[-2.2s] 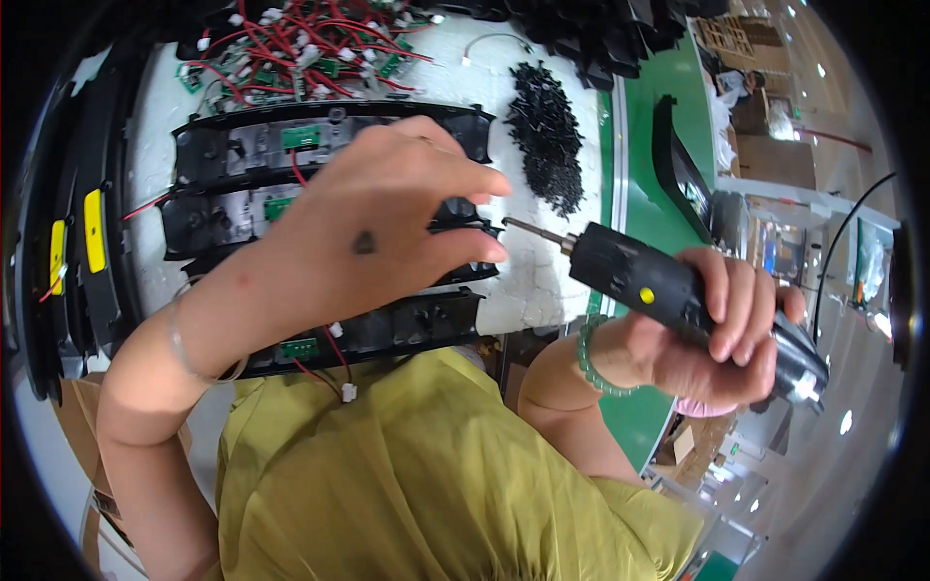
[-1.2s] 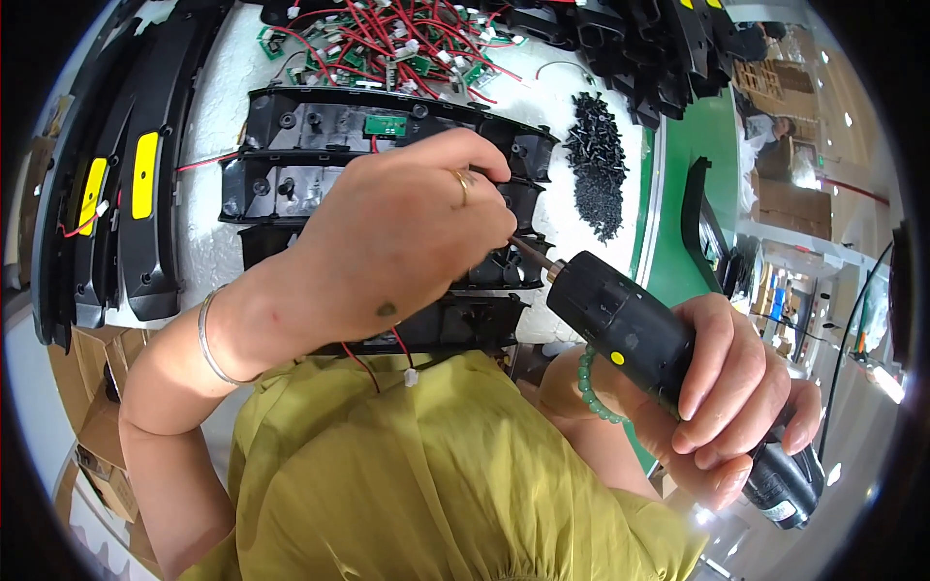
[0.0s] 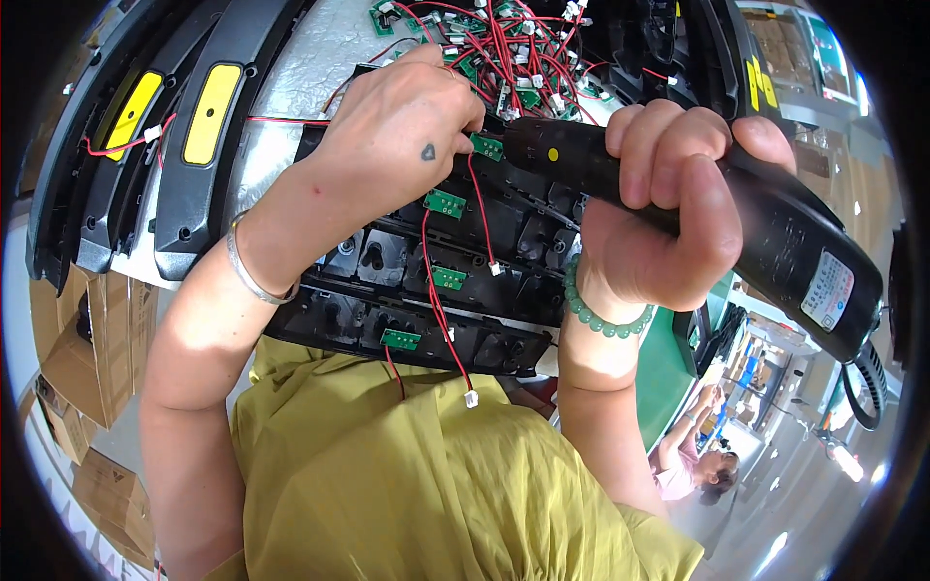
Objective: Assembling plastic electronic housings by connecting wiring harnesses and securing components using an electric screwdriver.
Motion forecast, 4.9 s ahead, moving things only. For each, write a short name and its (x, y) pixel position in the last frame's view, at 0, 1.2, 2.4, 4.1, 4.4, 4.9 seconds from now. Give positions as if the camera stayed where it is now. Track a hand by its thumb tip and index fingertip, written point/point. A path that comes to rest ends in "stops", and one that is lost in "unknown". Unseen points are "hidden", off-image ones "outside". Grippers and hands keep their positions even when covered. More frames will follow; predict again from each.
black electric screwdriver: (697, 206) (746, 344) (740, 365) (756, 282) (714, 210) (601, 97)
left hand: (458, 133)/(456, 124) (433, 129)/(449, 109) (626, 279)/(638, 270) (464, 124)/(467, 111) (462, 127)/(465, 114) (465, 126)/(468, 121)
right hand: (710, 177)/(755, 85) (745, 330)/(764, 317) (743, 377)/(765, 362) (725, 227)/(793, 143) (701, 194)/(752, 117) (631, 184)/(688, 133)

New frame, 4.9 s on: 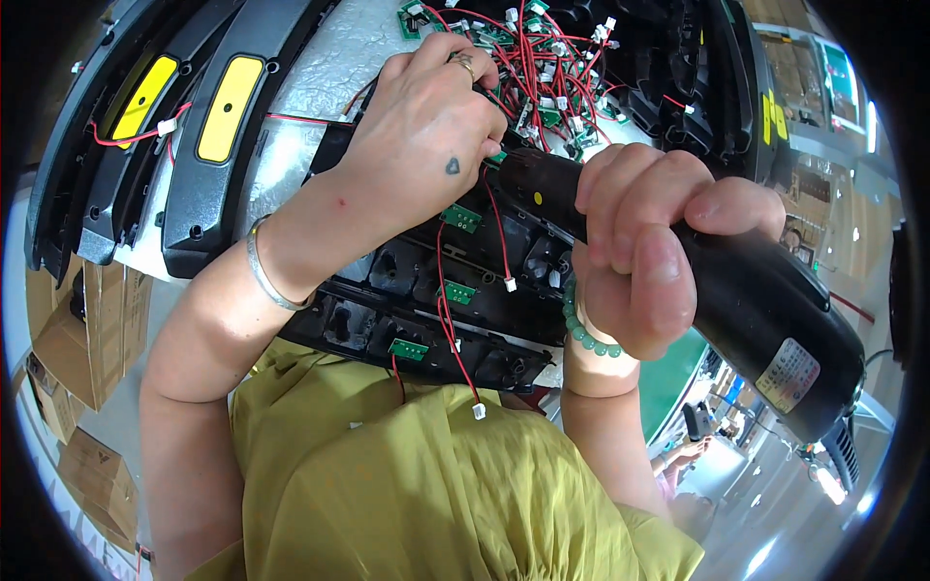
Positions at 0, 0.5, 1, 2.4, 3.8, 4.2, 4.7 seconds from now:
black electric screwdriver: (697, 269) (757, 340) (645, 328) (659, 326) stops
black plastic housing with circuit board: (491, 160) (491, 160) (491, 160) (515, 220) hidden hidden hidden
black plastic housing with circuit board: (455, 288) (455, 288) (455, 288) (455, 288) (430, 405) (528, 492) (448, 290)
black plastic housing with circuit board: (413, 343) (413, 343) (390, 356) (495, 179) hidden hidden hidden
left hand: (484, 141)/(487, 135) (474, 218)/(489, 184) (298, 400)/(361, 341) (446, 193)/(553, 117) (379, 439)/(406, 380) (443, 579)/(498, 485) (445, 338)/(455, 288)
right hand: (656, 240)/(713, 195) (791, 339)/(808, 300) (649, 319)/(656, 313) (594, 253)/(625, 210) (529, 423)/(549, 395) (603, 471)/(629, 451) (518, 319)/(507, 288)

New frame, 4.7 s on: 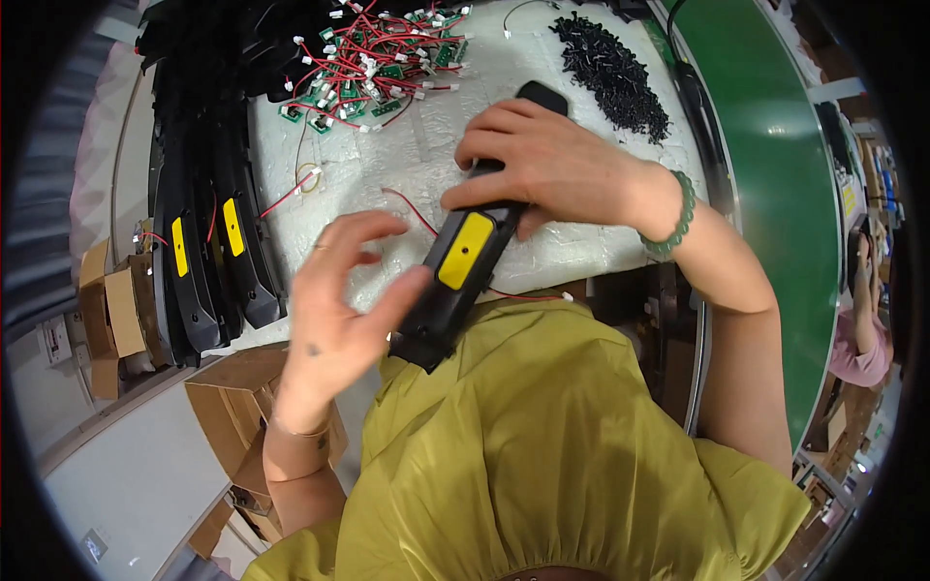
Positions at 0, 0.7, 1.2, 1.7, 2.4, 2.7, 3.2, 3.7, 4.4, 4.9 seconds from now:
black plastic housing with circuit board: (487, 254) (497, 236) (371, 216) (159, 311) (234, 310) (182, 332) hidden hidden hidden hidden
black plastic housing with circuit board: (472, 240) (474, 216) (363, 188) (154, 302) (253, 302) (202, 313) hidden hidden hidden hidden
black housing with yellow label: (237, 225) (237, 225) (237, 225) (237, 225) (236, 267) (167, 316) (137, 434) (177, 469) (258, 417) (271, 394)
black housing with yellow label: (182, 247) (182, 247) (182, 247) (182, 247) (201, 307) (148, 349) hidden hidden hidden hidden
left hand: (411, 269)/(390, 230) (478, 272)/(452, 190) (347, 315)/(345, 185) (143, 268)/(156, 260) (204, 310)/(226, 270) (183, 319)/(195, 301) (187, 402)/(203, 366) (207, 468)/(207, 445) (271, 431)/(277, 426) (269, 407)/(258, 413)
right hand: (523, 219)/(458, 200) (556, 216)/(556, 194) (571, 193)/(561, 181) (237, 170)/(268, 171) (208, 241)/(249, 240) (116, 316)/(154, 221) (128, 450)/(80, 364) (168, 474)/(151, 433) (254, 420)/(262, 415) (262, 375)/(271, 373)

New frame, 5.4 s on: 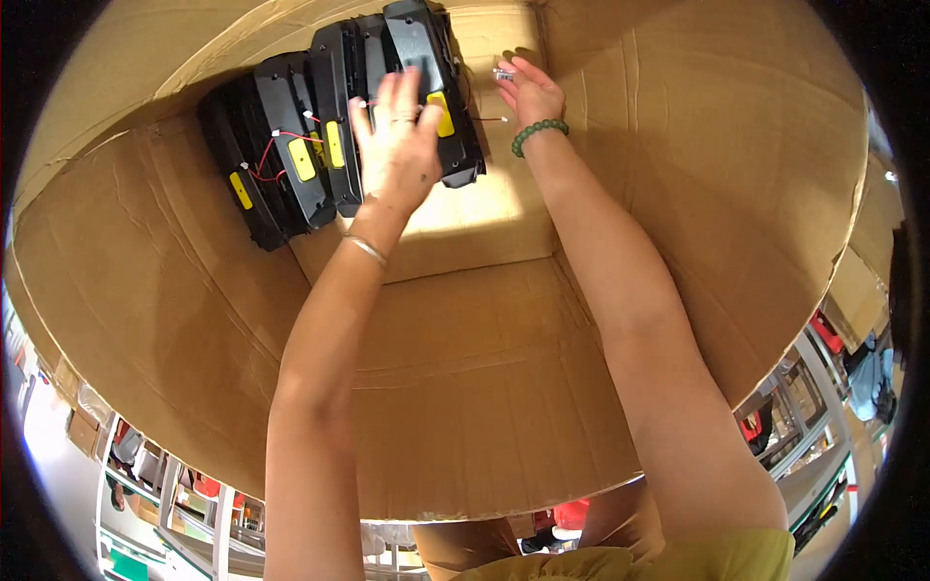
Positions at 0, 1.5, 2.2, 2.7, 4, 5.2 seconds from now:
left hand: (428, 138)/(440, 108) (654, 524)/(654, 513) (688, 529)/(685, 516) (718, 518)/(717, 504) (737, 569)/(753, 560) outside/(696, 578)
right hand: (502, 66)/(506, 58) (569, 499)/(566, 489) (645, 520)/(642, 510) outside outside outside/(673, 578)

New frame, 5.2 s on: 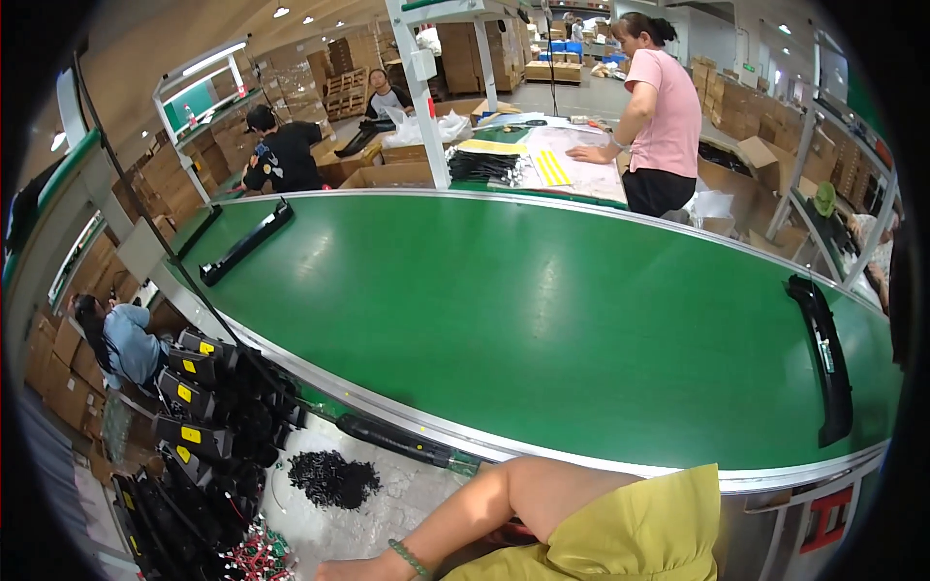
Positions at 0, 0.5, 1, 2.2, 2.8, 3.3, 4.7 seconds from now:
left hand: (289, 539)/(237, 524) outside outside outside unknown

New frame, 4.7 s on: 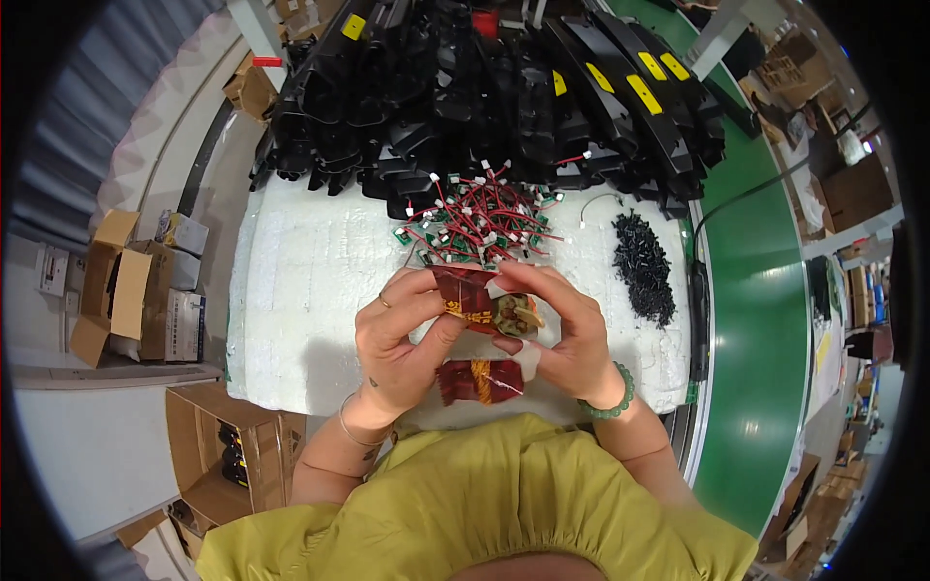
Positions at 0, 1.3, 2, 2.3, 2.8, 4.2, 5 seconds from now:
black housing with yellow label: (349, 35) (349, 35) (349, 35) (349, 35) (349, 35) (375, 7) (374, 4)
left hand: (455, 317)/(460, 297) (450, 301)/(451, 286) (426, 425)/(434, 411) (418, 427)/(413, 416) (422, 427)/(416, 425) (383, 16)/outside outside

